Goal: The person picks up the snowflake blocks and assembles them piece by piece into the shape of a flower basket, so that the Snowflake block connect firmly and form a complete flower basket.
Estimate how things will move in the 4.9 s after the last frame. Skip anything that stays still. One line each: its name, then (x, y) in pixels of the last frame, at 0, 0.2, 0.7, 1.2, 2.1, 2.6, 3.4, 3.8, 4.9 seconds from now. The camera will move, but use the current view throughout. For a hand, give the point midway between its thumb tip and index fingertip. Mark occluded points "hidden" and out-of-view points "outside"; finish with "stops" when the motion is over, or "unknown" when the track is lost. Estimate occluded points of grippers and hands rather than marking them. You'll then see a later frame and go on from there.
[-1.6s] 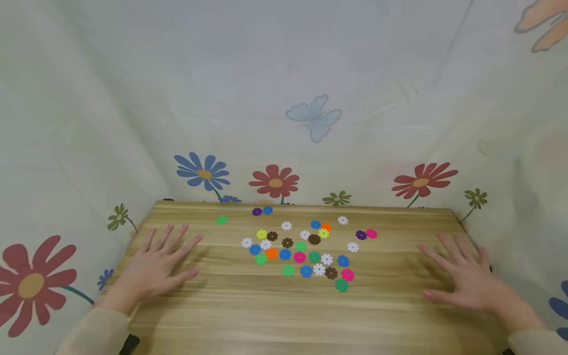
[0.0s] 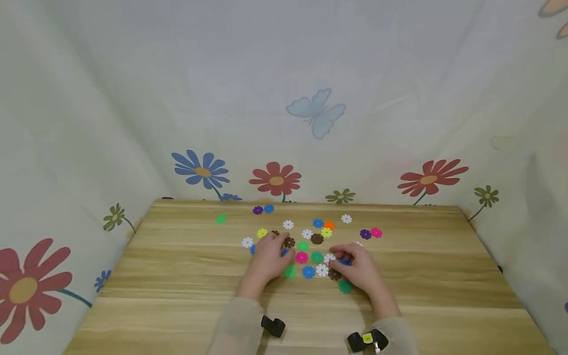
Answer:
white snowflake block: (329, 258) (330, 259) (330, 259) (329, 248) (323, 249) (323, 249) (321, 250) stops
brown snowflake block: (289, 243) (289, 243) (288, 246) (300, 243) (312, 245) stops
left hand: (286, 240) (287, 241) (287, 244) (295, 243) (303, 243) (307, 244) stops
right hand: (323, 255) (322, 255) (324, 257) (323, 245) (320, 243) (319, 244) (318, 243) stops

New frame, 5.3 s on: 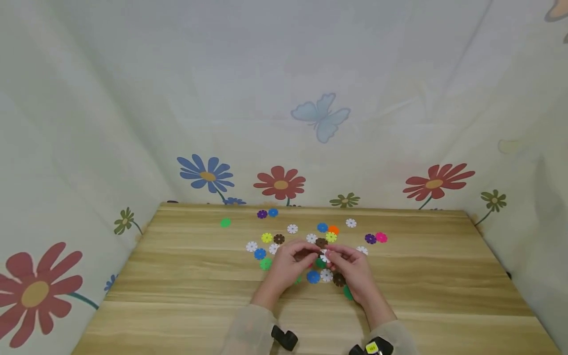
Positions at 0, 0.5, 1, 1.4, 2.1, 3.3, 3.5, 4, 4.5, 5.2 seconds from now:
yellow snowflake block: (267, 238) (267, 238) (267, 238) (267, 238) (268, 237) (312, 252) (313, 253) (313, 255) (314, 257) (318, 250)
left hand: (313, 250) (311, 251) (309, 251) (303, 246) (263, 234) (305, 250) (306, 252) (307, 254) (308, 255) (255, 238)

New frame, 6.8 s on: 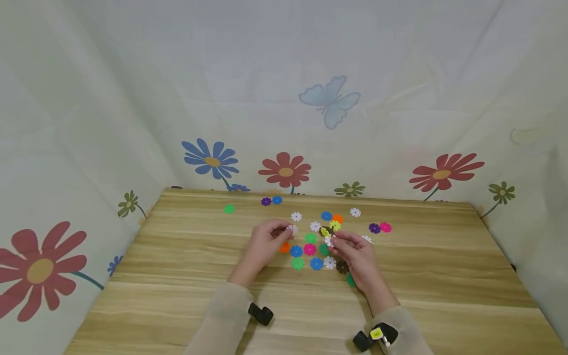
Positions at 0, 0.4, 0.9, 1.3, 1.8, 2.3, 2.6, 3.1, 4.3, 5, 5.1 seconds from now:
white snowflake block: (292, 230) (308, 237) (316, 242) (317, 241) (319, 243) (319, 244) (319, 242) (318, 244) (324, 232) hidden hidden
blue snowflake block: (263, 242) (263, 242) (263, 242) (263, 242) (263, 242) (263, 242) (263, 242) (263, 242) (264, 241) (291, 231) (295, 232)
left hand: (288, 228) (304, 234) (312, 238) (313, 238) (314, 241) (315, 242) (314, 241) (312, 240) (259, 238) (286, 230) (290, 230)

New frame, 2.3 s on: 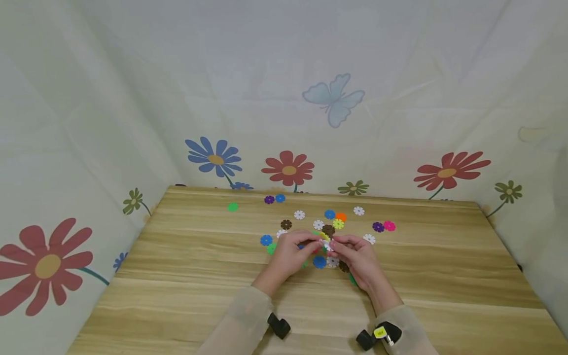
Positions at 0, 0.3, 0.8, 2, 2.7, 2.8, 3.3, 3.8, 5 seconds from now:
yellow snowflake block: (324, 237) (324, 236) (325, 237) (335, 229) (333, 228) (333, 229) (330, 232) (329, 234) (337, 229)
white snowflake block: (322, 243) (322, 241) (321, 242) (327, 230) hidden hidden hidden hidden hidden
blue snowflake block: (266, 241) (266, 241) (266, 241) (266, 239) (294, 229) (298, 230) (314, 237) (317, 240) (321, 233)
left hand: (317, 240) (317, 239) (315, 239) (262, 237) (289, 228) (292, 229) (307, 233) (310, 236) (276, 233)

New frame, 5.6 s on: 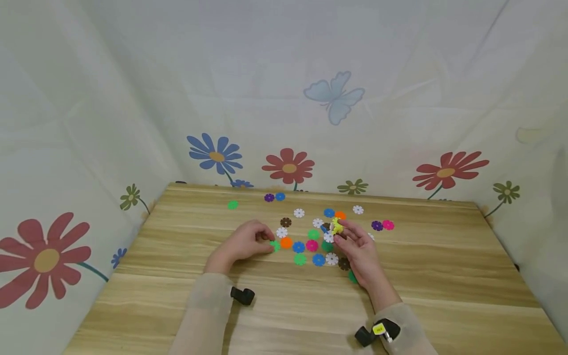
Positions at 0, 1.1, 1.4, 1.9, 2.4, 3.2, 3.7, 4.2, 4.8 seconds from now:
white snowflake block: (329, 237) (323, 237) (322, 239) (322, 239) (321, 246) (325, 237) (323, 239) (321, 241) (324, 237)
yellow snowflake block: (336, 228) (334, 234) (333, 235) (332, 235) (331, 241) (335, 236) (333, 236) (332, 239) (335, 235)
green snowflake block: (274, 246) (304, 230) (312, 233) (314, 235) (316, 242) (316, 232) hidden hidden (318, 230)
white snowflake block: (282, 233) (282, 233) (282, 233) (282, 233) (282, 233) (282, 233) (282, 232) (281, 235) (310, 234)
left hand: (269, 243) (297, 228) (304, 231) (306, 233) (309, 239) (276, 224) (277, 231) (276, 232) (302, 234)
right hand: (330, 229) (324, 236) (323, 236) (323, 236) (321, 241) (324, 238) stops

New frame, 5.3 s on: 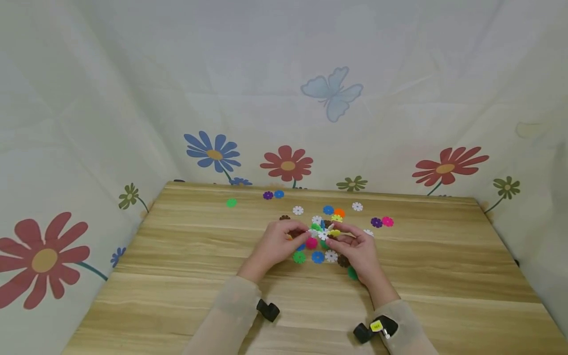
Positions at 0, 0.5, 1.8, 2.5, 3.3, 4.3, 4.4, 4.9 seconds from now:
orange snowflake block: hidden hidden hidden (287, 242) (301, 228) (313, 234) stops
left hand: (306, 233) (307, 237) (304, 227) (284, 241) (294, 227) (306, 231) stops

